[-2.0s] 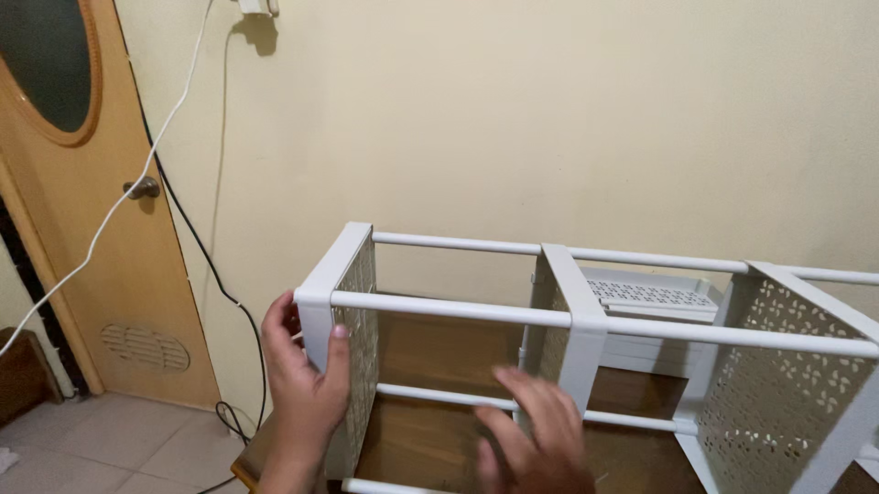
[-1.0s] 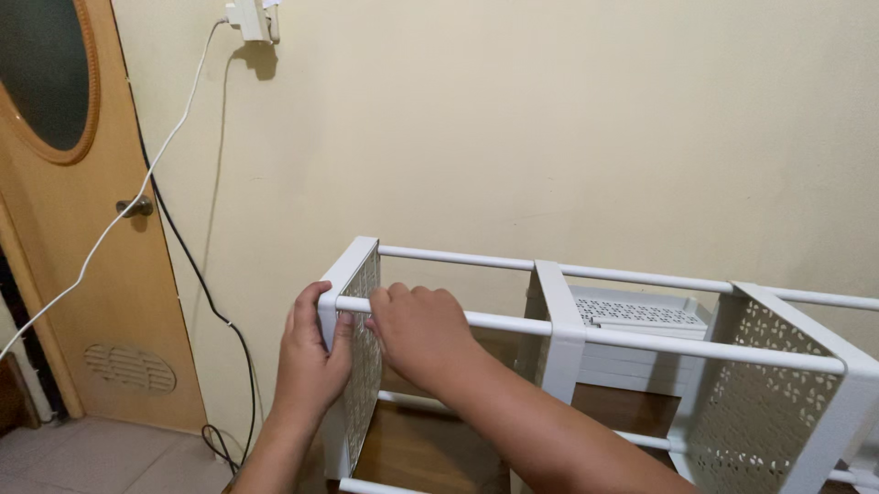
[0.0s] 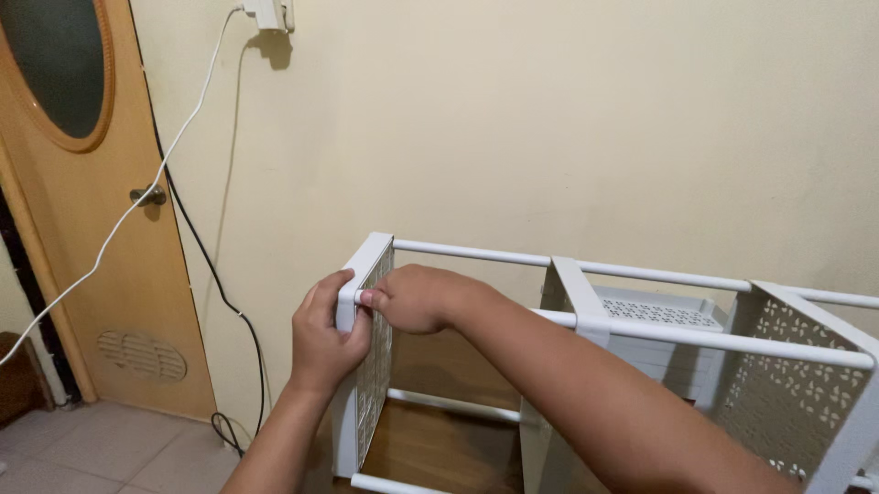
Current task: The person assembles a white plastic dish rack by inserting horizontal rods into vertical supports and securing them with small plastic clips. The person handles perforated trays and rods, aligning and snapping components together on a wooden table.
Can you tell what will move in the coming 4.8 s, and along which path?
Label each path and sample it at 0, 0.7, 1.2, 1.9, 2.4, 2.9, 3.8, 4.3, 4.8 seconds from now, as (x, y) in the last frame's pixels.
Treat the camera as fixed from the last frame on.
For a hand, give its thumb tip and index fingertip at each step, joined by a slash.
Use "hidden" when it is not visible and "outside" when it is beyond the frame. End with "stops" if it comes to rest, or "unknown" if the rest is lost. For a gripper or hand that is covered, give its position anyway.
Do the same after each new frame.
white perforated plastic tray: (364, 354) (355, 344) (351, 340) (347, 350) (346, 344) (346, 331) (332, 358) hidden hidden
white plastic tiered rack: (680, 381) (678, 364) (677, 361) (696, 366) (702, 367) (702, 367) (727, 381) (732, 390) (745, 394)
left hand: (363, 302)/(348, 272) (356, 308)/(345, 274) (349, 307)/(340, 274) (346, 304)/(329, 273) (340, 305)/(320, 281) (338, 326)/(309, 302) (313, 412)/(260, 415) unknown
right hand: (361, 296)/(380, 314) (358, 288)/(397, 312) (348, 314)/(375, 314) (348, 311)/(371, 318) (362, 322)/(378, 315) (372, 324)/(380, 314) (577, 462)/(582, 458) (564, 484)/(570, 474) outside/(558, 490)

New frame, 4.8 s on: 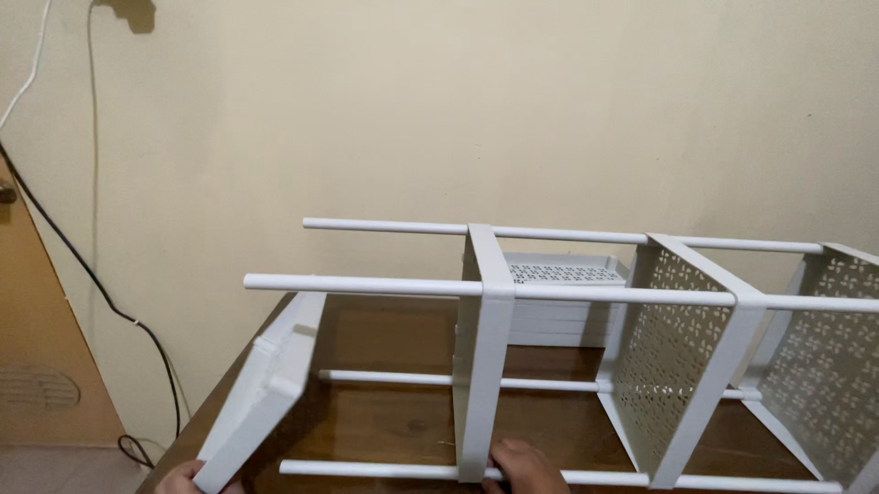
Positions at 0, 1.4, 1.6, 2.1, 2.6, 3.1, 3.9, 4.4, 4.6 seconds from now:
white perforated plastic tray: hidden (253, 414) (247, 412) (234, 420) (218, 414) (226, 418) (235, 415) stops
white plastic rod: (371, 469) (371, 469) (371, 469) (371, 469) (351, 484) stops
white plastic tiered rack: (632, 343) (604, 361) stops
right hand: (490, 480)/(483, 457) (456, 485)/(486, 447) (454, 487)/(476, 457) outside/(348, 466) outside/(347, 477) (363, 490)/(353, 479) (368, 491)/(361, 480) stops

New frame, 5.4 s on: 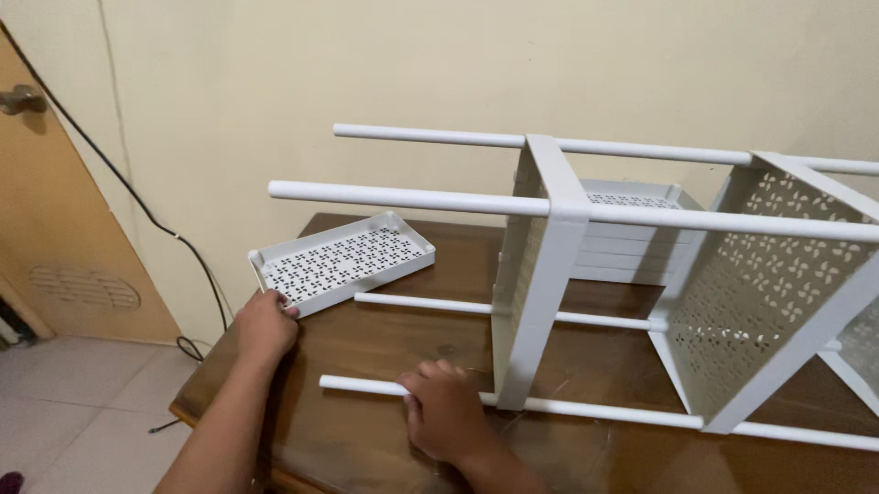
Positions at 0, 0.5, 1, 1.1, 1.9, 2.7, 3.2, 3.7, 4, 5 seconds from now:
white perforated plastic tray: (343, 265) (390, 255) (439, 253) (443, 251) (453, 244) stops
left hand: (294, 310)/(283, 304) (324, 288)/(318, 275) (374, 273)/(373, 266) (379, 268)/(373, 254) (435, 378)/(439, 362) (483, 411)/(482, 399) (484, 398)/(483, 398) stops
right hand: (411, 400)/(404, 388) (412, 405)/(402, 389) (411, 400)/(401, 384) (413, 399)/(401, 383) (417, 405)/(407, 374) (499, 409)/(519, 385) (490, 398)/(513, 388) (489, 393)/(521, 391) stops

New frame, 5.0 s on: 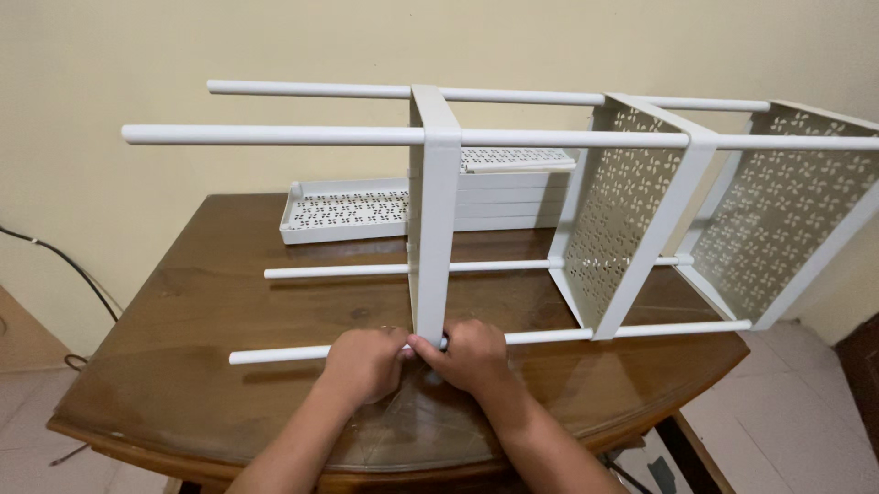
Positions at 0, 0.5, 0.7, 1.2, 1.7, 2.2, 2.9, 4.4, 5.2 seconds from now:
left hand: (404, 351)/(401, 348) (411, 348)/(403, 342) (411, 346)/(401, 346) (410, 353)/(404, 348) (414, 350)/(409, 349) (417, 346)/(412, 343) (417, 354)/(408, 347) (414, 351)/(406, 351) (389, 340)/(395, 327)

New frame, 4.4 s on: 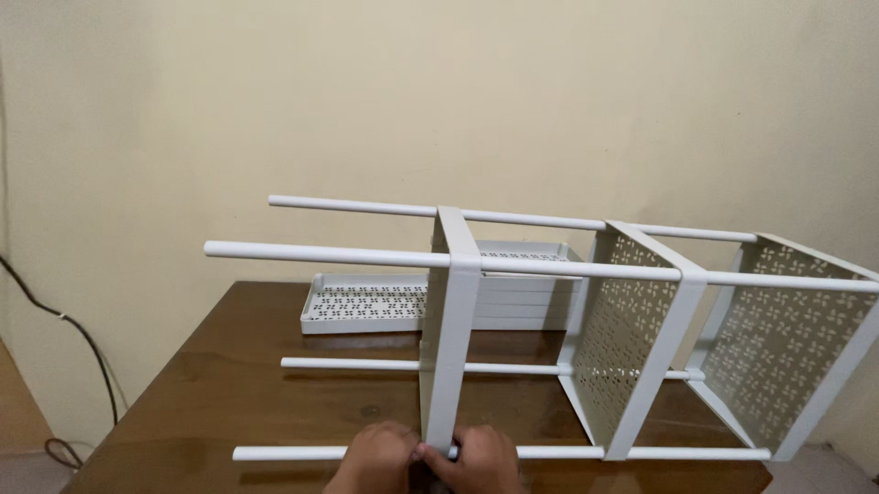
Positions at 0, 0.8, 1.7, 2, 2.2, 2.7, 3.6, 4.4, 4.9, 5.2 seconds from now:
white plastic rod: (327, 453) (313, 457) (326, 415) (325, 417) (326, 414) (330, 410) (346, 383) stops
white plastic rod: (328, 254) (328, 254) (328, 254) (328, 254) (328, 254) (328, 254) (319, 272) (323, 271) stops
left hand: (418, 457)/(409, 456) (394, 443)/(401, 429) (390, 438)/(395, 424) (396, 442)/(399, 438) (395, 444)/(400, 441) (416, 459)/(412, 452) (426, 289)/(417, 282) (430, 279)/(417, 282) (427, 282)/(412, 290) (429, 279)/(419, 288)
right hand: (420, 451)/(438, 445) (418, 454)/(440, 450) (421, 454)/(439, 451) (420, 456)/(438, 451) (421, 457)/(438, 452) (426, 465)/(436, 431) (441, 285)/(454, 256) (444, 278)/(451, 254) stops

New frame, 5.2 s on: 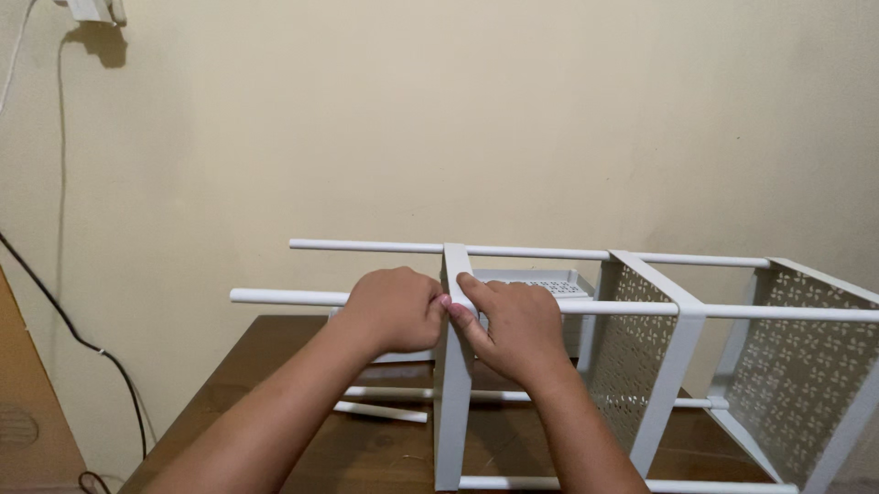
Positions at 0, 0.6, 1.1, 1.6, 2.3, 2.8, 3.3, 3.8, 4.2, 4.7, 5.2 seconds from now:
white plastic rod: (339, 299) (340, 305) (341, 304) (336, 306) (334, 307) (334, 302) (343, 307) (318, 362) (343, 437) (347, 433) (348, 418)
left hand: (437, 308)/(429, 317) (440, 319)/(431, 315) (440, 311)/(432, 321) (437, 313)/(432, 317) (441, 305)/(430, 311) (443, 310)/(434, 303) (441, 311)/(432, 315) (422, 355)/(396, 360) (413, 440)/(414, 430) (408, 445)/(414, 428) (407, 449)/(408, 422)

